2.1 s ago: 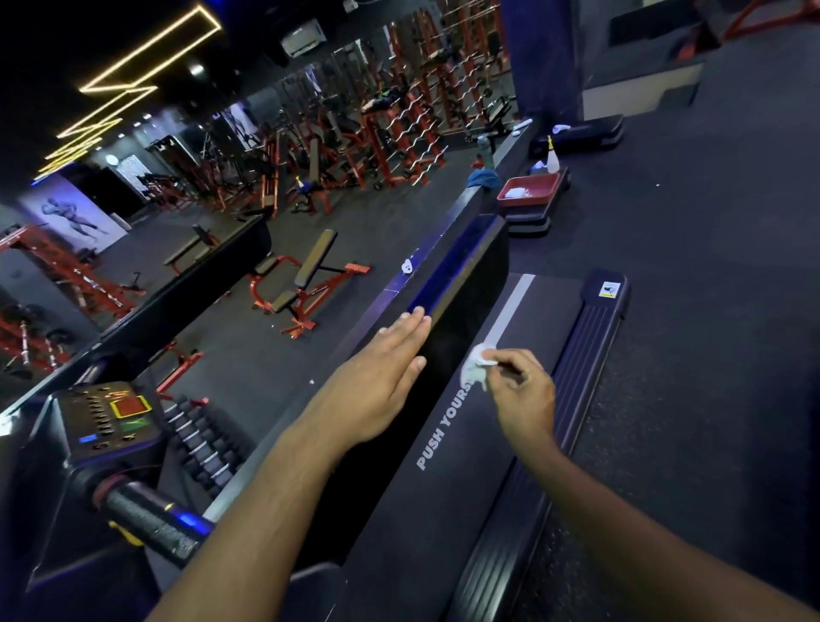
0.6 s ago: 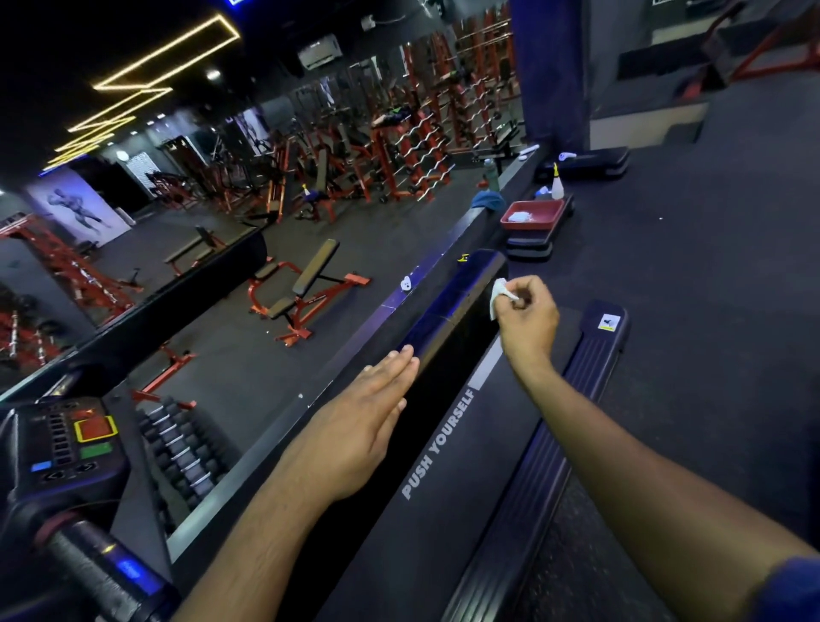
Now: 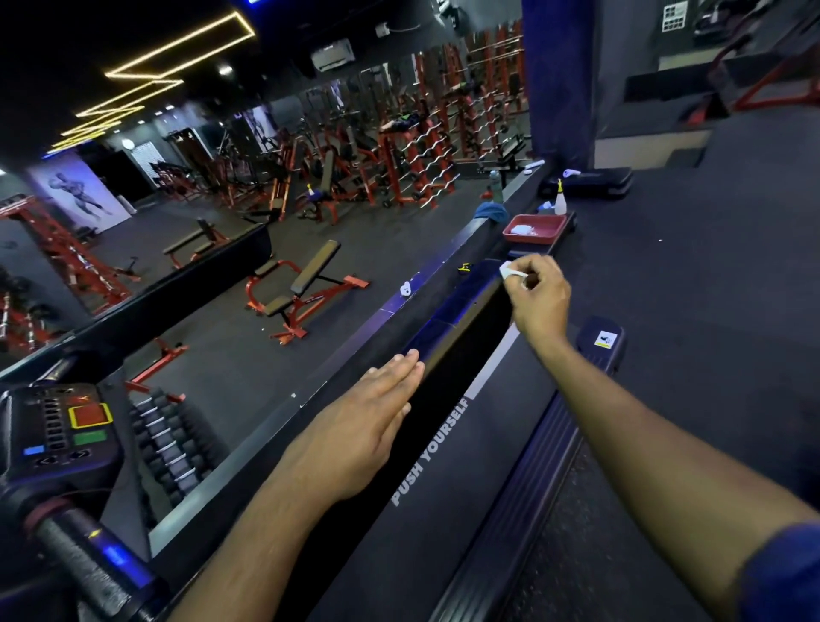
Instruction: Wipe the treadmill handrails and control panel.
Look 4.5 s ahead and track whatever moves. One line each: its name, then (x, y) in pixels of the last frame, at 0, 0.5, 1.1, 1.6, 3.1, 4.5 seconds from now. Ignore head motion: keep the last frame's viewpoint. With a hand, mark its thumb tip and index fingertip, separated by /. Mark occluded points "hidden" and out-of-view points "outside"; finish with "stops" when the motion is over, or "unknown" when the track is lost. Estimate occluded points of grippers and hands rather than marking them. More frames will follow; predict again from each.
crumpled white wipe: (510, 271) (534, 331) (515, 293) (512, 328) (446, 432) (486, 277)
left hand: (404, 402)/(425, 357) (406, 402)/(423, 357) (407, 402)/(422, 359) (392, 418)/(403, 369) (323, 539)/(326, 461) (462, 298)/(433, 314)
right hand: (508, 276)/(509, 277) (540, 334)/(536, 328) (508, 308)/(489, 292) (512, 333)/(513, 323) (456, 422)/(438, 414) (479, 278)/(473, 290)

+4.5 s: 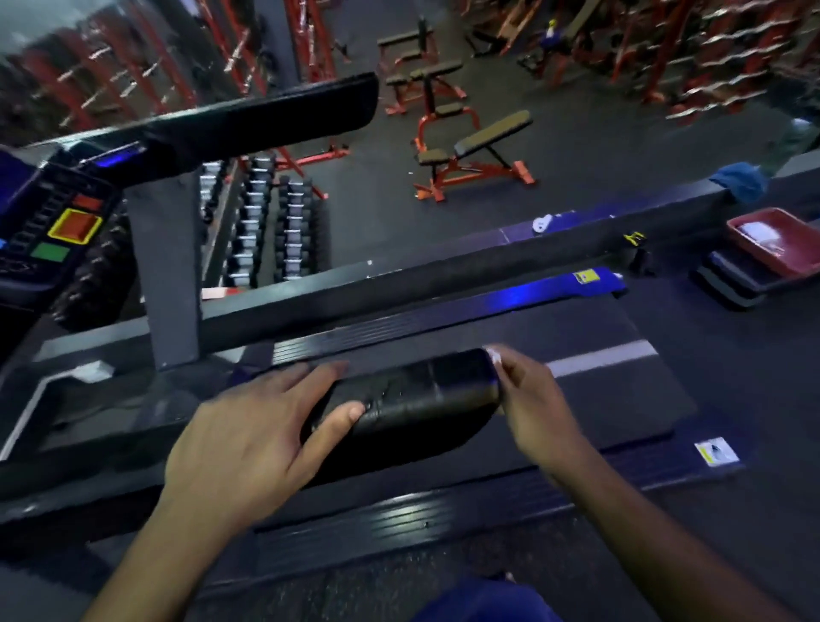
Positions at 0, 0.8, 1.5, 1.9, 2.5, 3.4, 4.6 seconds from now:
crumpled white wipe: (493, 357) (411, 327) (439, 161) (350, 196) (212, 158) (168, 64) (180, 102)
left hand: (354, 403)/(348, 371) (300, 356)/(279, 352) (347, 285)/(300, 301) (279, 348)/(233, 365) (200, 217)/(167, 231) (141, 87)/(139, 101) (143, 113)/(145, 111)
right hand: (483, 349)/(459, 361) (407, 326)/(393, 320) (429, 166)/(427, 154) (344, 198)/(335, 195) (208, 160)/(198, 148) (170, 64)/(164, 66) (191, 107)/(189, 105)

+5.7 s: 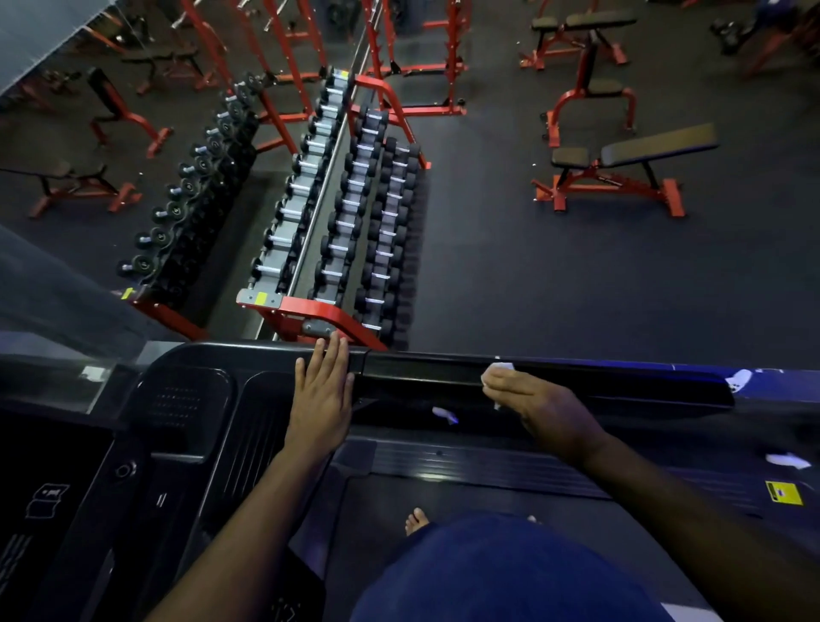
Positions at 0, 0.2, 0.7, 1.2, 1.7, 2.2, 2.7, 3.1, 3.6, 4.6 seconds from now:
crumpled white wipe: (496, 377) (502, 379) (552, 374) (607, 369) (719, 379) hidden hidden hidden hidden hidden
left hand: (347, 373)/(341, 340) (350, 375)/(341, 340) (391, 395)/(375, 356) (477, 410)/(471, 363) (516, 413)/(525, 369) (528, 411)/(546, 370) (419, 395)/(416, 350) (332, 393)/(320, 352) (329, 389)/(321, 351) (583, 405)/(614, 376)
right hand: (503, 397)/(485, 390) (508, 394)/(494, 380) (457, 404)/(446, 362) (592, 422)/(587, 369) (729, 435)/(702, 376) (732, 412)/(719, 368) (568, 417)/(591, 368) (399, 407)/(398, 356) (385, 396)/(362, 380) (740, 405)/(686, 391)

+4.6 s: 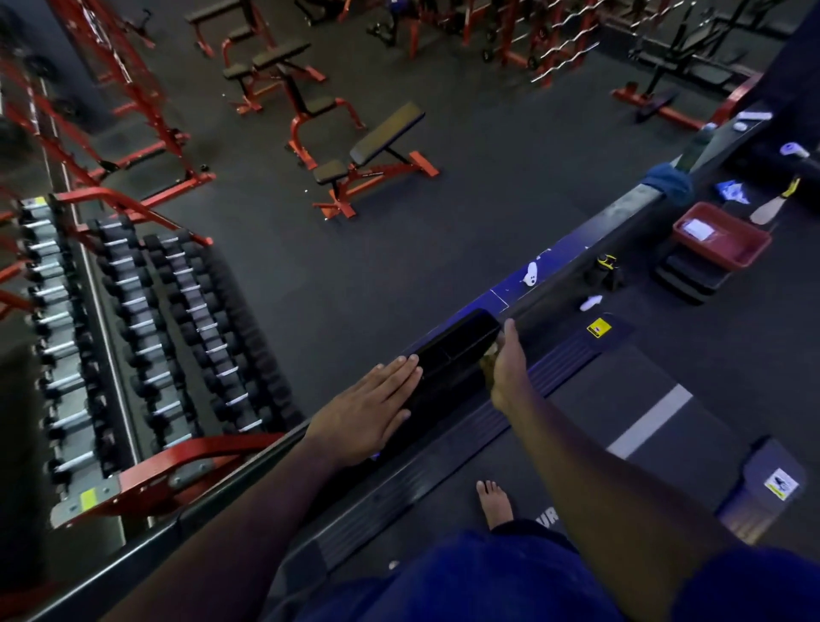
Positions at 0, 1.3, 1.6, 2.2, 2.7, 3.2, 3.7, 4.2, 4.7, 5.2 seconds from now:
crumpled white wipe: hidden (487, 352) (439, 390) (483, 337) (382, 423) (398, 426) (392, 426) (320, 468) (375, 438) (224, 550)
left hand: (405, 406)/(413, 364) (339, 460)/(345, 411) (331, 459)/(338, 414) (328, 458)/(338, 414) (311, 475)/(324, 429) (251, 513)/(268, 464) (237, 522)/(250, 468) (195, 537)/(208, 481) (176, 552)/(184, 496) (168, 551)/(179, 496)
right hand: (503, 322)/(472, 333) (492, 350)/(490, 347) (443, 387)/(447, 386) (484, 344)/(485, 340) (376, 431)/(389, 417) (393, 432)/(394, 423) (393, 422)/(399, 417) (318, 462)/(329, 471) (368, 442)/(373, 440) (218, 554)/(227, 546)

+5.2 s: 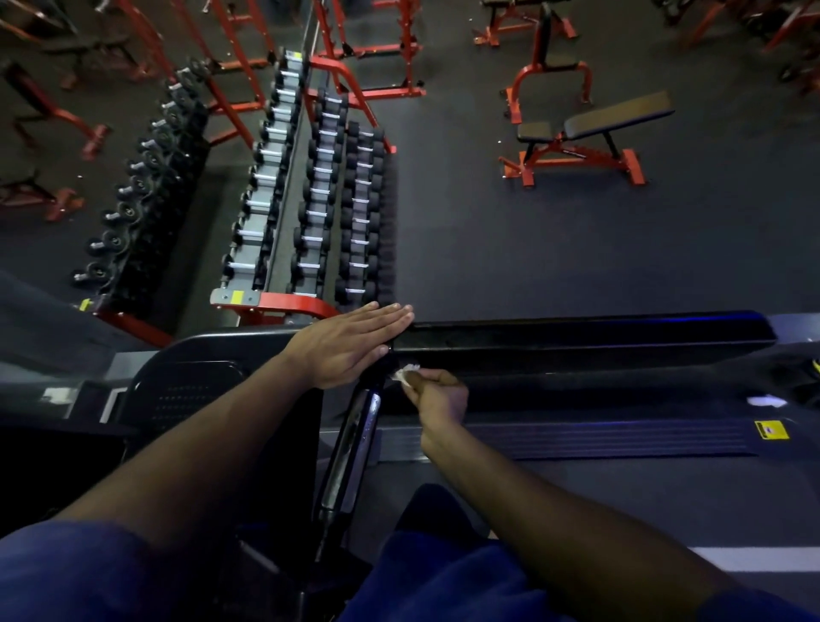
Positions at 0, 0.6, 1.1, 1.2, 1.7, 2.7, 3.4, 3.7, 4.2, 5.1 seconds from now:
crumpled white wipe: (405, 375) (390, 360) (461, 378) (435, 375) (469, 372) hidden (568, 371) (681, 326) (747, 309) (680, 308)
left hand: (386, 344)/(406, 310) (386, 344)/(406, 308) (388, 343)/(405, 307) (387, 344)/(405, 308) (390, 342)/(404, 307) (550, 376)/(551, 326) (524, 343)/(505, 312) (522, 336)/(499, 312) (522, 336)/(496, 313) (518, 334)/(487, 315)
right hand: (398, 374)/(410, 373) (388, 359)/(396, 362) (461, 382)/(469, 379) (434, 380)/(442, 377) (477, 380)/(490, 369) (764, 351)/(761, 350) (564, 352)/(551, 345) (702, 330)/(682, 328) (769, 304)/(729, 304) (697, 307)/(652, 311)

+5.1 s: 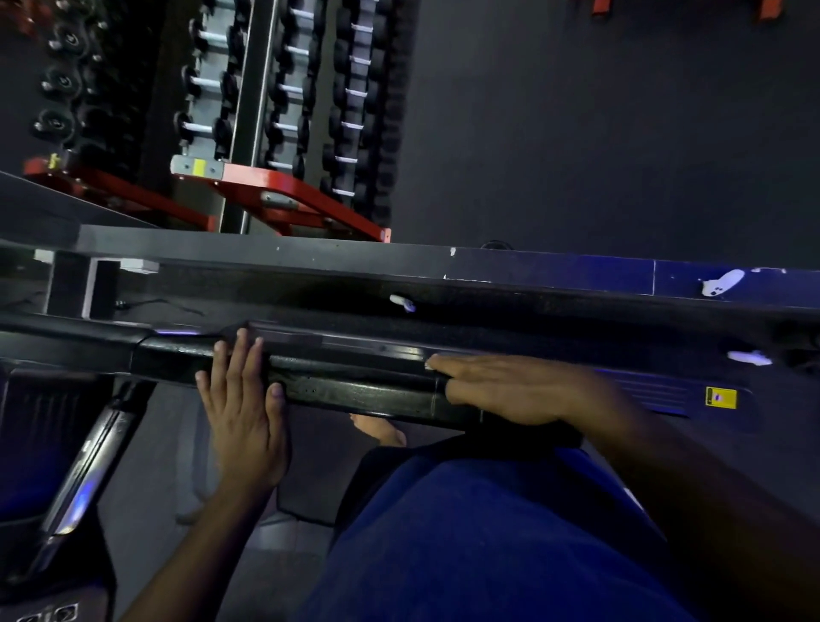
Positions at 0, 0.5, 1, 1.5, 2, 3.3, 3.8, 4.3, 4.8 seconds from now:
crumpled white wipe: (465, 390) (423, 377) (387, 366) (348, 359) (306, 353) (173, 336) (235, 337) (225, 388) (216, 474)
left hand: (269, 381)/(252, 342) (261, 370)/(239, 332) (256, 369)/(232, 331) (229, 360)/(198, 329) (184, 354)/(158, 319) (106, 334)/(95, 300) (100, 335)/(93, 299) (121, 363)/(115, 323) (105, 552)/(98, 503)
right hand: (473, 400)/(439, 379) (430, 374)/(405, 372) (396, 359)/(377, 369) (359, 354)/(344, 357) (313, 350)/(300, 353) (174, 337)/(173, 339) (233, 338)/(234, 340) (225, 385)/(225, 390) (215, 462)/(189, 487)

